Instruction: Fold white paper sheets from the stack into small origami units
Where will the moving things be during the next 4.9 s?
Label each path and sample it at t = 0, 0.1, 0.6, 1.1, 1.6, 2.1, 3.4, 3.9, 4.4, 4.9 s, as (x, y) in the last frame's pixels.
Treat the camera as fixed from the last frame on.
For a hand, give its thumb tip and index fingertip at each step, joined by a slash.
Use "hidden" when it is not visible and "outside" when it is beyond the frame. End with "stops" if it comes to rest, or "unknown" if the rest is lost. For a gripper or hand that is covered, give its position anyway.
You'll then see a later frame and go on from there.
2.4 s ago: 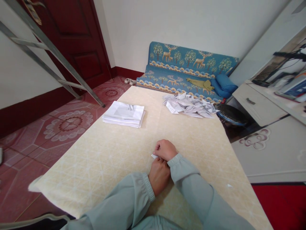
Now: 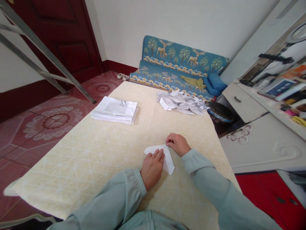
left hand: (162, 162)/(165, 154) (162, 162)/(165, 154) (162, 162)/(165, 154) (161, 162)/(165, 155) (162, 162)/(165, 157) (162, 161)/(165, 157) (156, 169)/(160, 160) (155, 166)/(160, 163) (153, 163)/(160, 159) (156, 159)/(158, 159)
right hand: (168, 143)/(168, 144) (168, 144)/(168, 146) (171, 155)/(171, 158) (172, 161)/(172, 163) (160, 145)/(160, 146) (163, 146)/(163, 143) (168, 171)/(166, 159) (170, 168)/(165, 163) (170, 165)/(165, 162) (169, 160)/(166, 162)

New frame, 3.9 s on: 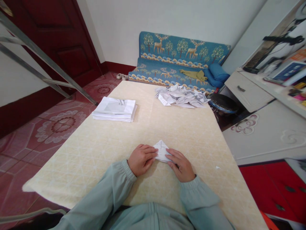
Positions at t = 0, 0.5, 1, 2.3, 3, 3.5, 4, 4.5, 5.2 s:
left hand: (155, 160)/(160, 157) (153, 157)/(160, 153) (155, 153)/(158, 153) (153, 149)/(153, 148) (152, 148)/(154, 146) (151, 147)/(154, 147) (156, 152)/(155, 153) (160, 162)/(163, 153) (161, 163)/(164, 154)
right hand: (169, 161)/(165, 156) (169, 158)/(165, 156) (168, 154)/(166, 156) (173, 152)/(173, 154) (176, 152)/(177, 149) (176, 152)/(174, 152) (176, 152)/(173, 152) (176, 152)/(173, 152) (153, 176)/(162, 152)

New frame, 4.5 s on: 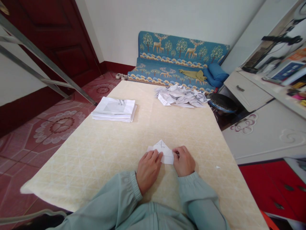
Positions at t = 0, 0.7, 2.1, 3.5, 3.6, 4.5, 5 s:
left hand: (160, 162)/(163, 153) (161, 163)/(164, 154) (159, 151)/(165, 141) (150, 151)/(158, 145) (153, 155)/(158, 154) (152, 152)/(152, 154) (152, 149)/(152, 148)
right hand: (176, 152)/(174, 152) (154, 177)/(163, 153) (176, 157)/(172, 154) (174, 152)/(167, 151) (172, 155)/(166, 155) (170, 155)/(168, 160) (170, 153)/(170, 155)

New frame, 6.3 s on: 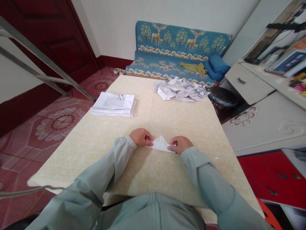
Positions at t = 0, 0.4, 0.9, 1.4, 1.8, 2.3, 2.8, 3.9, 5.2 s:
left hand: (153, 144)/(150, 142) (152, 145)/(150, 143) (151, 145)/(148, 143) (153, 144)/(157, 146) (154, 144)/(157, 145) (159, 145)/(157, 145) (160, 146)/(157, 145) (161, 146)/(158, 144) (152, 142)/(154, 140)
right hand: (170, 148)/(171, 147) (170, 148)/(172, 147) (170, 149)/(172, 148) (170, 148)/(172, 148) (170, 148)/(173, 148) (172, 148)/(174, 149) (172, 149)/(175, 149) (156, 151)/(160, 135) (166, 147)/(170, 138)

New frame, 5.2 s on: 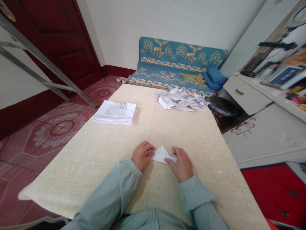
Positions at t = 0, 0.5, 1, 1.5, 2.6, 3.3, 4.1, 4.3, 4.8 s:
folded white paper: (162, 156) (161, 155) (164, 146) (165, 146) (165, 146) (164, 151) (155, 141) (152, 141) (156, 142)
left hand: (153, 153)/(155, 150) (153, 153)/(155, 148) (148, 146)/(150, 138) (143, 144)/(143, 133) (139, 138)/(143, 141) (155, 151)/(162, 151) (158, 146)/(157, 141) (158, 147)/(157, 145) (162, 148)/(161, 147)
right hand: (168, 158)/(172, 148) (167, 158)/(169, 158) (171, 147)/(174, 140) (173, 147)/(172, 143) (173, 147)/(171, 144) (172, 150)/(168, 148) (158, 155)/(159, 151) (163, 151)/(163, 153) (162, 150)/(162, 152)

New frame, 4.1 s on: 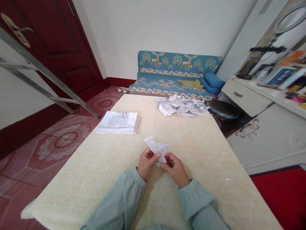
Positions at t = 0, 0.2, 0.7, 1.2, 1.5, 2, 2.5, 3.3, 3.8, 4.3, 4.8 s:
folded white paper: (158, 149) (155, 149) (158, 150) (163, 151) (167, 150) (173, 153) (169, 152) (166, 153) (166, 153) (167, 154) (171, 150)
left hand: (160, 154)/(159, 149) (161, 155)/(160, 153) (164, 156)/(164, 155) (160, 155)/(159, 158) (158, 154)/(157, 158) (164, 158)/(165, 158) (161, 157)/(159, 159) (158, 153)/(157, 156) (157, 152)/(157, 158) (153, 151)/(150, 162) (146, 147)/(147, 158)
right hand: (161, 164)/(162, 159) (166, 159)/(167, 162) (165, 159)/(165, 160) (169, 158)/(170, 161) (174, 156)/(175, 160) (167, 158)/(168, 163) (182, 154)/(181, 158) (180, 155)/(178, 161) (180, 154)/(177, 160) (181, 154)/(179, 161) (186, 153)/(184, 157)

